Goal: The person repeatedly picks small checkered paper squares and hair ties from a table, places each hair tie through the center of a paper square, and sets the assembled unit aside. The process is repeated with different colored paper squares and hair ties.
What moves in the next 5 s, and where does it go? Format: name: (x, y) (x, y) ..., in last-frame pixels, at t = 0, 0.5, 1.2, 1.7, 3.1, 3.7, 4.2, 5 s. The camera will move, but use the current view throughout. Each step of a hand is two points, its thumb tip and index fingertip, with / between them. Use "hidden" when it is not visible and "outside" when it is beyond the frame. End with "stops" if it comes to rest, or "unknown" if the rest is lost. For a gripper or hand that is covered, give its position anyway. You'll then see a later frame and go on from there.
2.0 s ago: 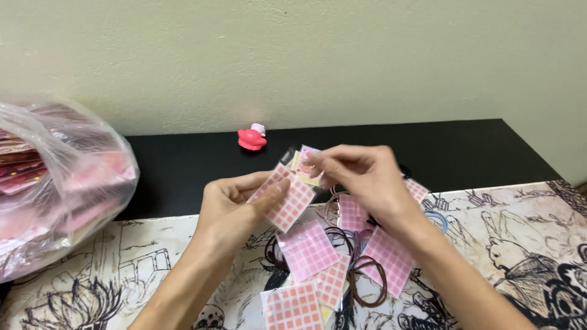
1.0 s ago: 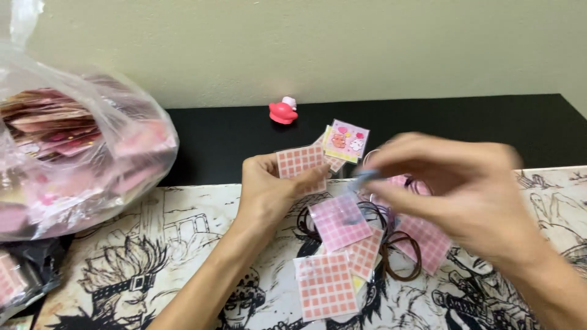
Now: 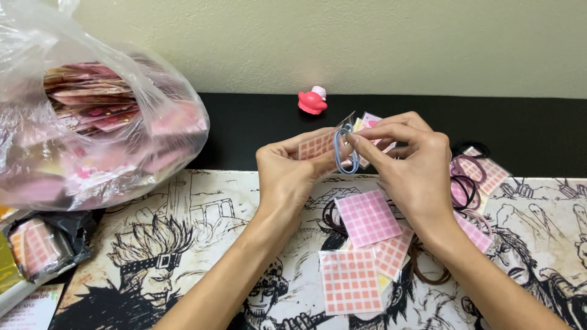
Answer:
orange checkered packet: (320, 147) (319, 149) (327, 146) (334, 146) (342, 132) (351, 162) (357, 158) (347, 156)
light blue hair tie: (346, 150) (344, 159) (362, 146) (368, 148) hidden hidden hidden hidden
left hand: (353, 149)/(341, 132) (356, 151)/(340, 126) (362, 158)/(348, 122) (363, 162)/(359, 140) (337, 131)/(336, 123) (361, 162)/(356, 149) (369, 166)/(363, 147) (364, 146)/(356, 138)
right hand: (351, 135)/(355, 133) (345, 143)/(348, 131) (350, 142)/(345, 137) (344, 147)/(330, 142) (356, 153)/(349, 130) (365, 147)/(364, 133) (367, 143)/(352, 135) (360, 142)/(360, 137)

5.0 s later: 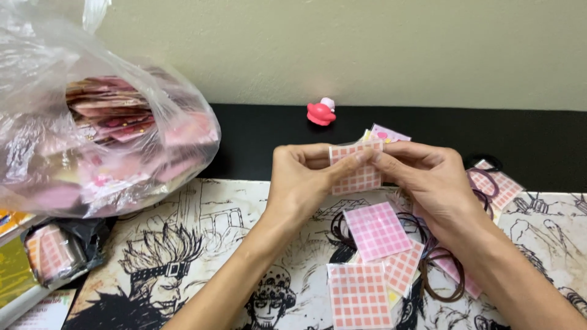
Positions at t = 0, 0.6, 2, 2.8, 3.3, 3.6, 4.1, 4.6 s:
orange checkered packet: (356, 168) (298, 127) hidden hidden hidden hidden hidden hidden
pink checkered packet with cartoon front: (390, 137) (390, 137) (383, 153) (359, 162) (366, 165) (368, 174) (376, 169) (356, 179)
left hand: (373, 158)/(365, 150) (278, 93)/(289, 87) (357, 166)/(346, 134) (365, 161)/(375, 157) (370, 171)/(380, 158) (373, 167)/(383, 192) (366, 171)/(371, 154) (374, 171)/(356, 139)
right hand: (369, 154)/(369, 149) (327, 115)/(328, 116) (392, 161)/(388, 147) (368, 169)/(366, 152) (370, 171)/(365, 155) (371, 178)/(370, 158) (389, 157)/(391, 147) (388, 161)/(382, 150)

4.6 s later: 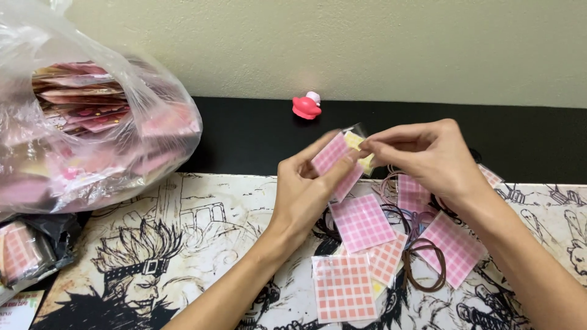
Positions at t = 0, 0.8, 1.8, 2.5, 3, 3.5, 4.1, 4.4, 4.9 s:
pink checkered packet with cartoon front: (337, 165) (330, 168) (314, 160) (323, 164) (319, 163) (324, 168) (336, 163) (330, 154) (328, 150)
brown hair tie: (425, 265) (418, 277) (341, 173) (346, 151) (354, 158) (356, 157) (372, 140) (365, 132) (362, 133)
left hand: (355, 159)/(338, 129) (350, 157)/(354, 161) (335, 157)/(339, 170) (360, 162)/(346, 140) (348, 163)/(336, 139) (353, 167)/(344, 146) (363, 163)/(355, 139) (360, 150)/(360, 144) (354, 154)/(357, 138)
right hand: (369, 150)/(364, 139) (417, 272)/(397, 256) (335, 165)/(324, 156) (347, 147)/(354, 131) (341, 155)/(338, 149) (360, 180)/(336, 156) (355, 149)/(352, 136) (353, 151)/(348, 138) (355, 141)/(350, 135)

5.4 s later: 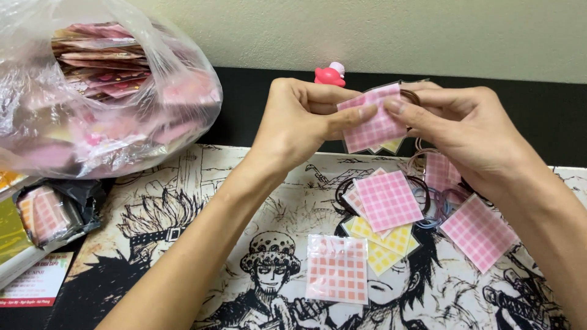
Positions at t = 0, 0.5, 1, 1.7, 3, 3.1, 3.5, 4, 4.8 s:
pink checkered packet with cartoon front: (372, 117) (380, 126) (370, 119) (369, 128) (328, 99) (270, 68) (107, 65) hidden hidden
yellow checkered packet: (392, 145) (392, 145) (392, 145) (392, 145) (392, 145) (392, 145) (392, 145) (386, 139) (377, 131)
left hand: (375, 114)/(372, 100) (378, 126)/(379, 106) (372, 130)/(363, 93) (367, 132)/(370, 119) (328, 56)/(329, 78) (258, 23)/(273, 41) outside outside (372, 120)/(369, 119)
right hand: (391, 108)/(378, 100) (371, 125)/(349, 119) (388, 119)/(388, 91) (385, 121)/(374, 107) (348, 89)/(355, 85) (300, 65)/(302, 58) (131, 89)/(123, 88) (324, 127)/(325, 108) (386, 136)/(383, 123)

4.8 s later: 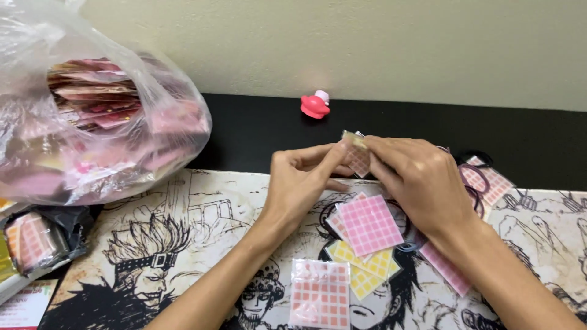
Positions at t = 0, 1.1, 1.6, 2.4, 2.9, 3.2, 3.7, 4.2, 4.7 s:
yellow checkered packet: (356, 153) (361, 170) (341, 156) (338, 172) (335, 171) (332, 172) (332, 166) (332, 166) (335, 170)
black hair tie: (475, 159) (475, 159) (475, 159) (466, 154) (465, 144) (352, 156) (357, 166) (366, 167) (370, 172)
left hand: (349, 144)/(348, 142) (357, 165)/(363, 151) (376, 170)/(370, 156) (365, 172)/(356, 166) (357, 161)/(358, 152) (356, 161)/(354, 158) (361, 172)/(354, 149) (362, 174)/(356, 148) (366, 180)/(361, 158)
right hand: (365, 157)/(362, 146) (370, 155)/(372, 147) (374, 158)/(366, 148) (470, 149)/(472, 149) (467, 132)/(464, 132) (365, 161)/(357, 151) (357, 156)/(361, 145) (368, 161)/(355, 154) (349, 185)/(335, 168)

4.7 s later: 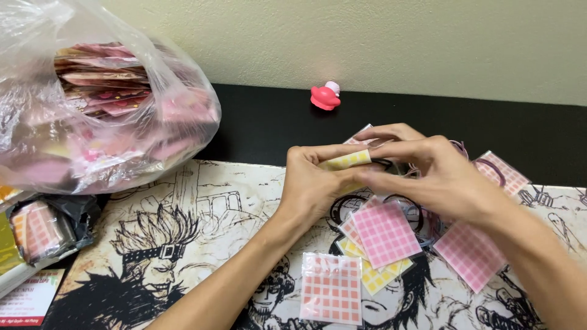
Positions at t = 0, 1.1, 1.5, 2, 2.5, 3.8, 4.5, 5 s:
yellow checkered packet: (347, 164) (374, 146) (370, 144) (376, 146) (371, 157) (369, 151) (365, 159) (363, 157)
left hand: (379, 174)/(373, 152) (368, 150)/(372, 140) (363, 147)/(366, 138) (378, 164)/(370, 141) (374, 152)/(370, 146) (374, 150)/(367, 144) (366, 140)/(364, 142) (373, 141)/(366, 140)
right hand: (361, 179)/(346, 162) (380, 154)/(364, 149) (374, 163)/(364, 140) (393, 142)/(392, 120) (389, 142)/(392, 125) (393, 142)/(389, 137) (391, 143)/(387, 140) (390, 143)/(384, 138)

